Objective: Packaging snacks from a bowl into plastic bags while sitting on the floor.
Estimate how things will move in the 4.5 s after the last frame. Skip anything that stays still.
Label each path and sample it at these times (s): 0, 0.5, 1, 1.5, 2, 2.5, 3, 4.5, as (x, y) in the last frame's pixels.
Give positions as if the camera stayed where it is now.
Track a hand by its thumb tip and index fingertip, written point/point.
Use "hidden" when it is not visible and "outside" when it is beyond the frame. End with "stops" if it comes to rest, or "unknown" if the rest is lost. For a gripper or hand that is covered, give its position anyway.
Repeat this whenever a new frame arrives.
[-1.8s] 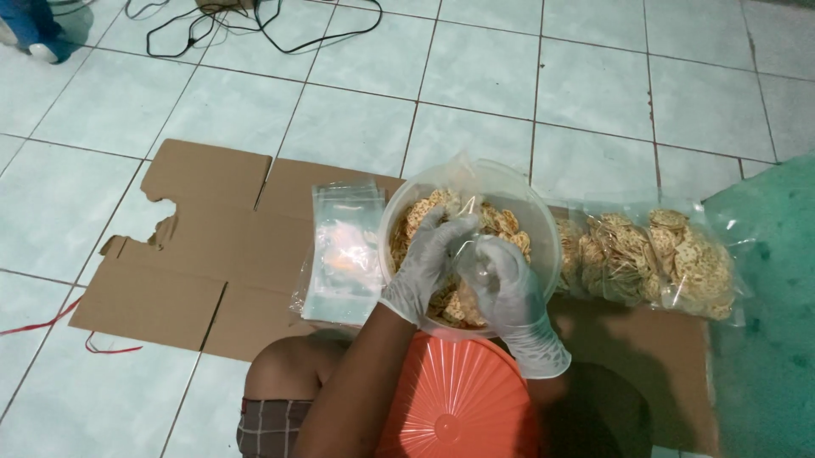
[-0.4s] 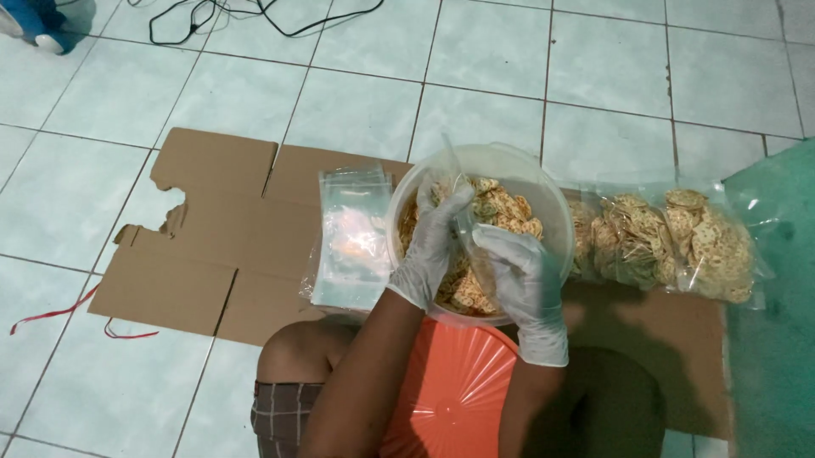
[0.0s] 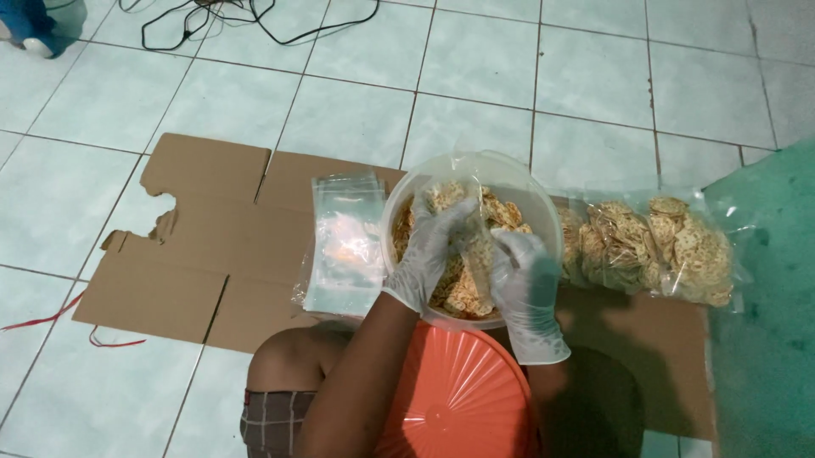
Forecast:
clear plastic zip bag: (474, 232) (475, 232) (480, 241) (475, 236) (459, 233) (458, 234) (451, 233) (395, 214)
left hand: (478, 185)/(424, 177) (490, 196)/(430, 183) (475, 204)/(423, 194) (478, 206)/(431, 195) (465, 181)/(425, 177) (431, 172)/(430, 177) (429, 183)/(419, 170) (384, 248)/(341, 228)
right hand: (497, 244)/(491, 232) (479, 244)/(498, 221) (502, 255)/(520, 245) (464, 267)/(475, 242) (461, 276)/(456, 272) (474, 295)/(474, 268) (462, 297)/(475, 227) (448, 260)/(444, 257)

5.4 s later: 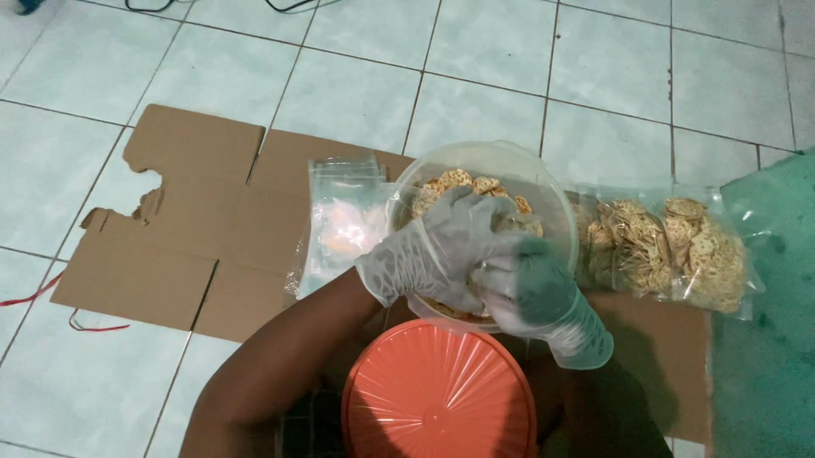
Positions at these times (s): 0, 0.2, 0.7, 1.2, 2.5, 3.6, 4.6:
clear plastic zip bag: (465, 242) (477, 231) (366, 266) (371, 273) (377, 288) (348, 263) (388, 277)
left hand: (481, 312)/(540, 237) (487, 290)/(521, 218) (418, 292)/(353, 226) (422, 286)/(352, 232) (406, 294)/(376, 259) (390, 291)/(311, 211) (391, 262)/(368, 217)
right hand: (469, 263)/(463, 268) (476, 267)/(476, 264) (395, 285)/(381, 279) (399, 277)/(397, 278) (398, 273)/(392, 270) (397, 279)/(394, 262) (414, 275)/(407, 270)

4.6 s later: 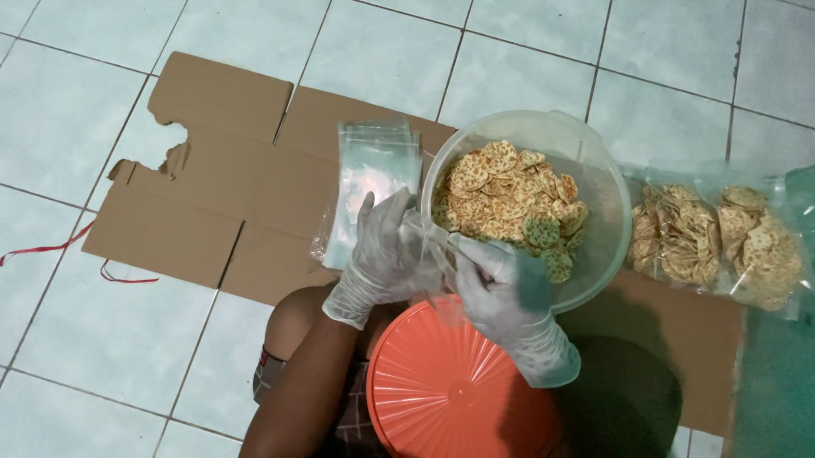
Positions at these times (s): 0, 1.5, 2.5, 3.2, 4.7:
clear plastic zip bag: (430, 254) (410, 254) (400, 251) stops
left hand: (434, 238)/(414, 189) (448, 261)/(409, 206) (444, 285)/(387, 194) (444, 280)/(393, 198) (443, 289)/(390, 200)
right hand: (457, 253)/(450, 248) (423, 238)/(414, 235) (450, 223)/(446, 193) (459, 204)/(455, 206) (465, 235)/(481, 191)

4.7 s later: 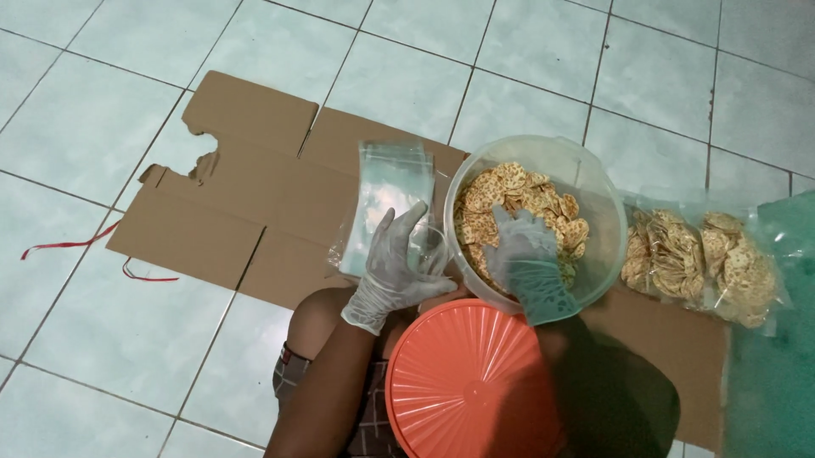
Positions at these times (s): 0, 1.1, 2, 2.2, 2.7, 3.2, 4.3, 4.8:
left hand: (463, 289)/(420, 206) (464, 286)/(423, 203) (469, 291)/(426, 205) (468, 291)/(425, 207) (469, 292)/(427, 205) (456, 287)/(426, 216) (474, 279)/(427, 212) (472, 281)/(440, 211)
right hand: (478, 245)/(493, 206) (489, 269)/(536, 203) (487, 249)/(479, 229) (486, 238)/(482, 227) (490, 256)/(485, 253) (505, 231)/(490, 225) (459, 267)/(444, 244) (484, 264)/(476, 240)

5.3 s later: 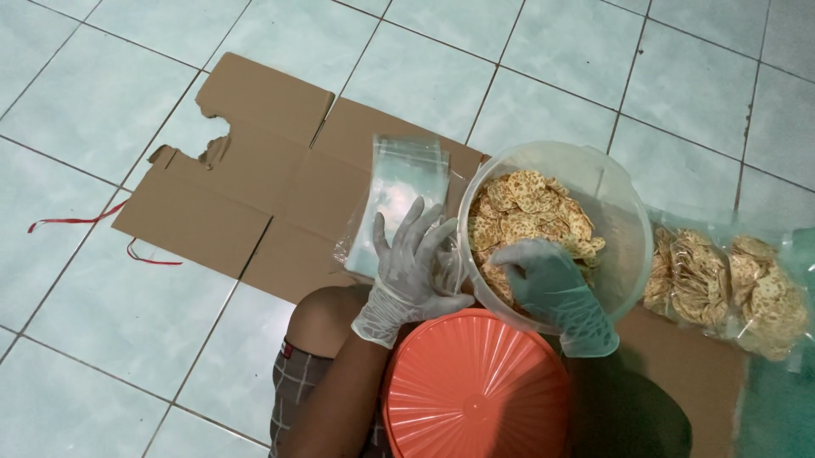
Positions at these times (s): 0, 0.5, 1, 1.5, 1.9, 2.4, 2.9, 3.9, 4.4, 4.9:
round tempeh chip: hidden (474, 244) (451, 263) (451, 260) (445, 263) hidden hidden hidden hidden hidden
left hand: (481, 299)/(454, 218) (481, 301)/(448, 215) (480, 301)/(429, 214) (480, 295)/(431, 217) (480, 301)/(434, 217) (485, 305)/(438, 211) (482, 302)/(437, 211) (481, 301)/(434, 213) (469, 289)/(430, 200) (472, 290)/(437, 206)
right hand: (502, 261)/(492, 258) (495, 268)/(476, 252) (483, 290)/(455, 265) (481, 293)/(455, 265) (481, 293)/(453, 265) (504, 290)/(501, 254) (501, 284)/(500, 269) (511, 255)/(515, 246) (545, 246)/(532, 240) (499, 280)/(475, 251)

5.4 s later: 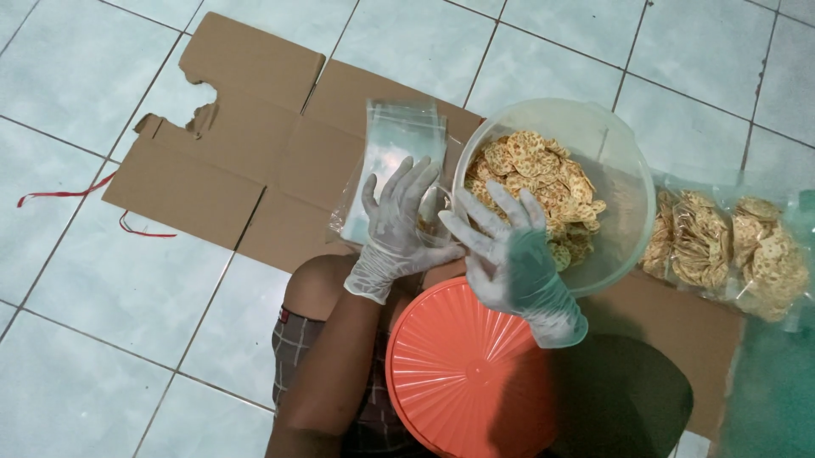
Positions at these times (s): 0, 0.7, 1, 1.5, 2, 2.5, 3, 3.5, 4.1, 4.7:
right hand: (470, 256)/(441, 213) (491, 243)/(481, 224) (495, 228)/(484, 221) (474, 244)/(454, 215) (476, 256)/(447, 214) (475, 234)/(454, 208) (493, 235)/(484, 214) (478, 252)/(486, 239) (476, 253)/(482, 240) (474, 244)/(489, 218)

